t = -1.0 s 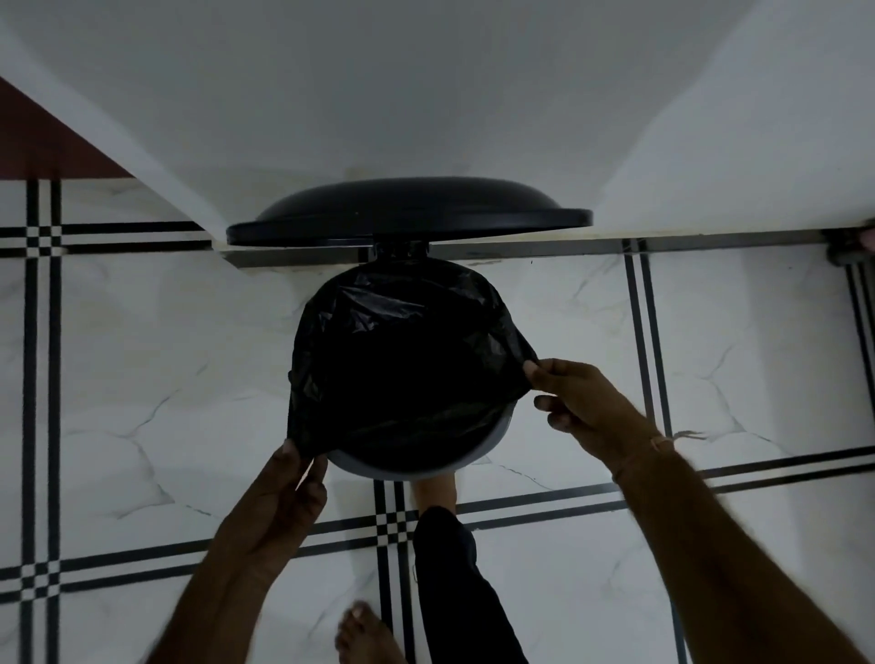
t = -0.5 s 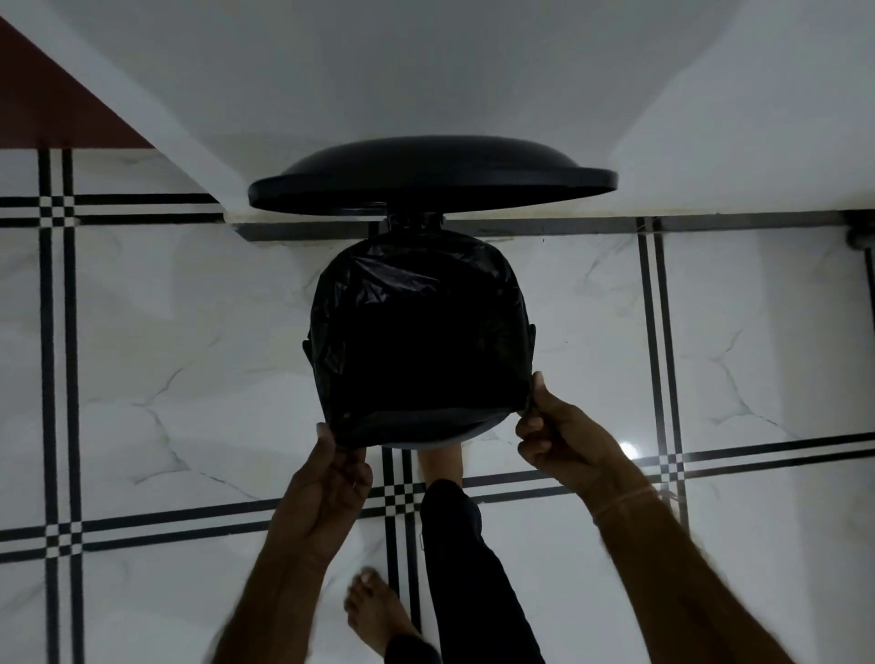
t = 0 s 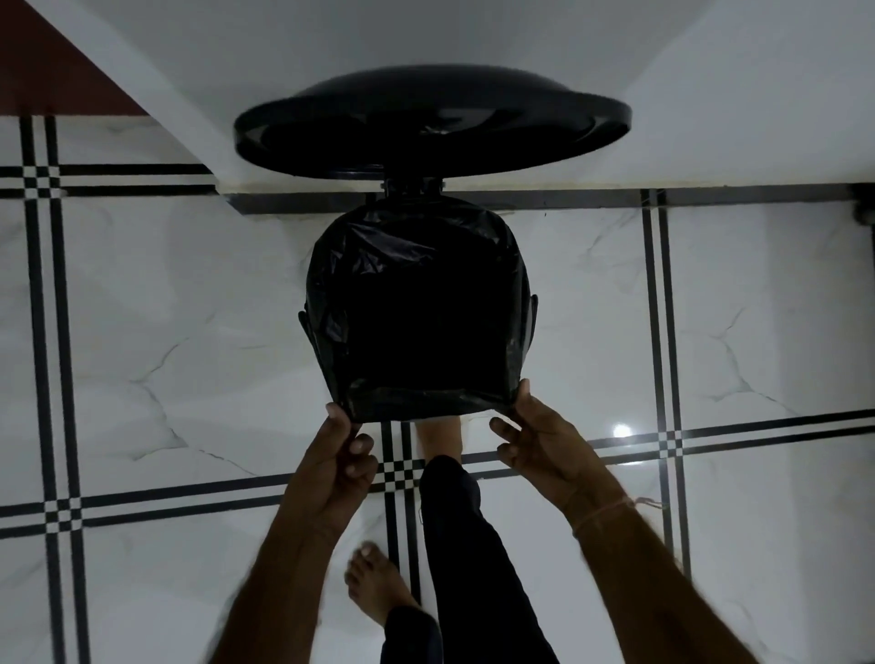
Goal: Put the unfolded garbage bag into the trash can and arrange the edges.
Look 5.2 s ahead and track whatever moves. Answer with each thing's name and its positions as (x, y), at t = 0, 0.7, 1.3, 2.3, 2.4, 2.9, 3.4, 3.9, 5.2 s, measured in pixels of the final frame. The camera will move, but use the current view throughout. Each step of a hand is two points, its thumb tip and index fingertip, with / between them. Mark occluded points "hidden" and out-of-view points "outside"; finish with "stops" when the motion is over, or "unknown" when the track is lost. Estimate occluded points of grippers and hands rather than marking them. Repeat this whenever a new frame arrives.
left hand: (342, 406)/(355, 404) (355, 401)/(364, 396) (313, 358)/(349, 361) (320, 325)/(317, 334) (315, 323)/(326, 325) (308, 324)/(326, 333) (342, 384)/(365, 379) (390, 398)/(402, 388) (300, 266)/(324, 291)
right hand: (515, 386)/(494, 389) (510, 374)/(489, 379) (550, 345)/(521, 358) (574, 305)/(515, 309) (575, 303)/(512, 304) (556, 303)/(520, 312) (547, 327)/(504, 345) (525, 363)/(484, 363) (378, 311)/(373, 276)

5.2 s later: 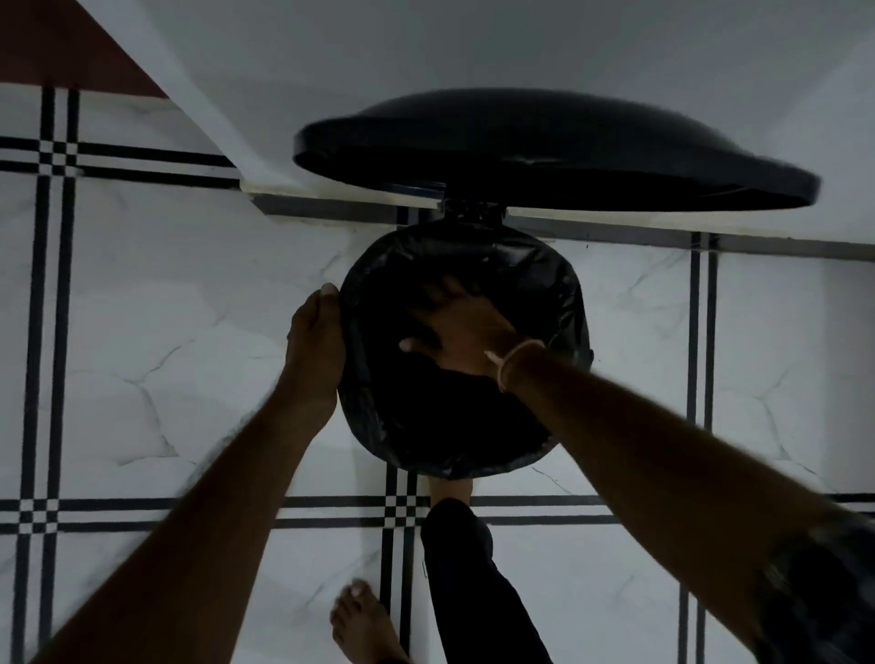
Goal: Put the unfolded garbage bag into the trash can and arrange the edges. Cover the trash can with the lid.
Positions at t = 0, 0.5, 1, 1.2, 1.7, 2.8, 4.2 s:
black garbage bag: (462, 353) (460, 347) (457, 347) (460, 346) (453, 347) (457, 348) (484, 495)
round black trash can lid: (547, 151) (547, 151) (547, 151) (547, 151) (547, 151) (547, 151) (488, 352)
left hand: (326, 290)/(350, 322) (326, 285)/(356, 316) (335, 307)/(349, 318) (334, 311)/(349, 309) (329, 354)/(349, 356) (348, 243)/(361, 264) (446, 422)/(355, 349)

